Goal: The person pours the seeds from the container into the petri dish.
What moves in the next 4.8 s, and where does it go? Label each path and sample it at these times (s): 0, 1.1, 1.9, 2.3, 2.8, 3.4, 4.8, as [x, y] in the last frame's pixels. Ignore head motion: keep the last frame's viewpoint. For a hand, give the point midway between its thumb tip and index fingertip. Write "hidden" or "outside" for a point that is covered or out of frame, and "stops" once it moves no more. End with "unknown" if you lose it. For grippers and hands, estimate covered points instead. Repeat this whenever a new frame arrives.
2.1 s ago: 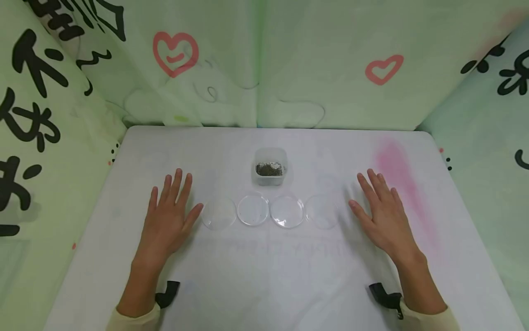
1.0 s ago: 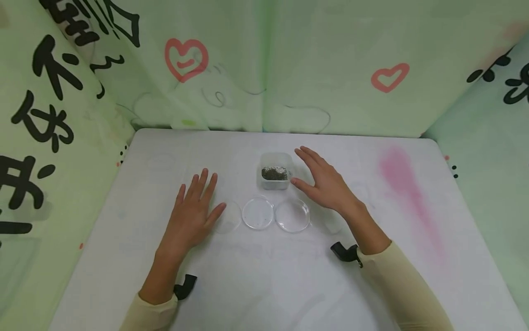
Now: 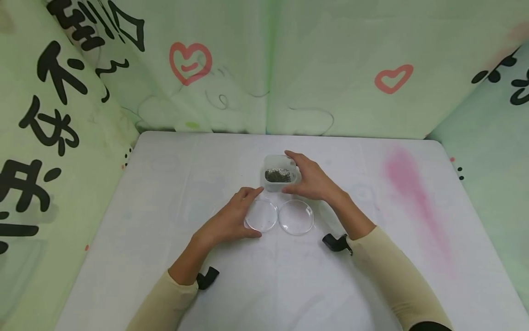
clear square plastic container: [279, 173] [284, 178] [286, 190] [284, 191] [282, 193] [278, 195] [275, 190]
right hand: [291, 170] [295, 177] [296, 190] [295, 190] [293, 191] [290, 193] [286, 193]

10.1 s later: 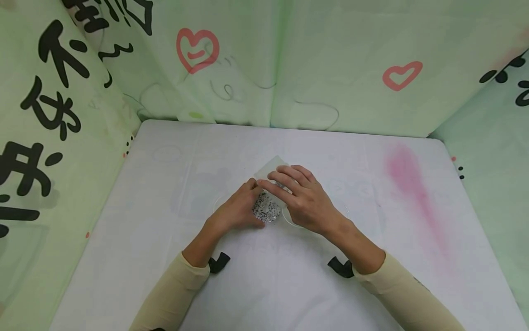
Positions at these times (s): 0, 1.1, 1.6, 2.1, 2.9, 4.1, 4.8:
clear square plastic container: hidden [273, 178] [274, 178] [273, 178] [276, 182] [288, 169] [295, 167]

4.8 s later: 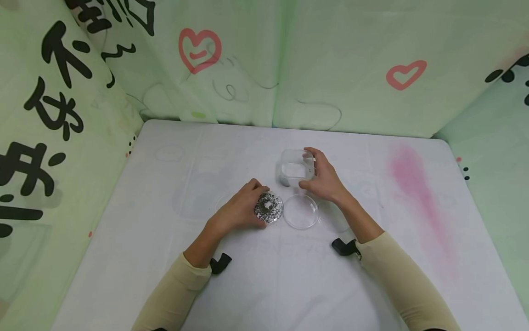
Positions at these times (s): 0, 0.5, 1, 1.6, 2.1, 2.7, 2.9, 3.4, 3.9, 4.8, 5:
clear round petri dish lid: hidden hidden hidden [239, 206] [235, 210] [233, 209] [232, 208] [244, 206] [254, 206] [263, 204] [265, 205]
left hand: [275, 206] [275, 206] [275, 206] [263, 203] [247, 208] [245, 207] [243, 206] [252, 204] [261, 204] [274, 204] [276, 205]
right hand: [310, 165] [311, 164] [300, 174] [276, 202] [269, 205] stops

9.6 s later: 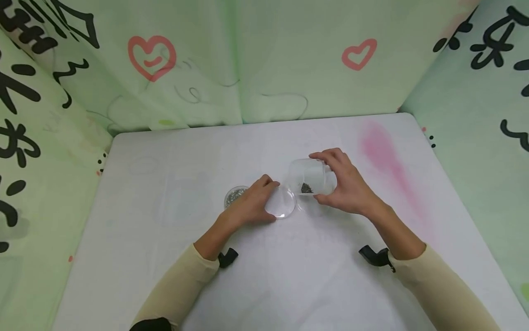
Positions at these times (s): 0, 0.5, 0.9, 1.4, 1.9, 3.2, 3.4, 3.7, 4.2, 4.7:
clear square plastic container: [310, 177] [304, 181] [299, 183] [297, 184] [295, 184] [292, 181] stops
right hand: [319, 177] [312, 179] [307, 181] [303, 184] [301, 184] [293, 185] stops

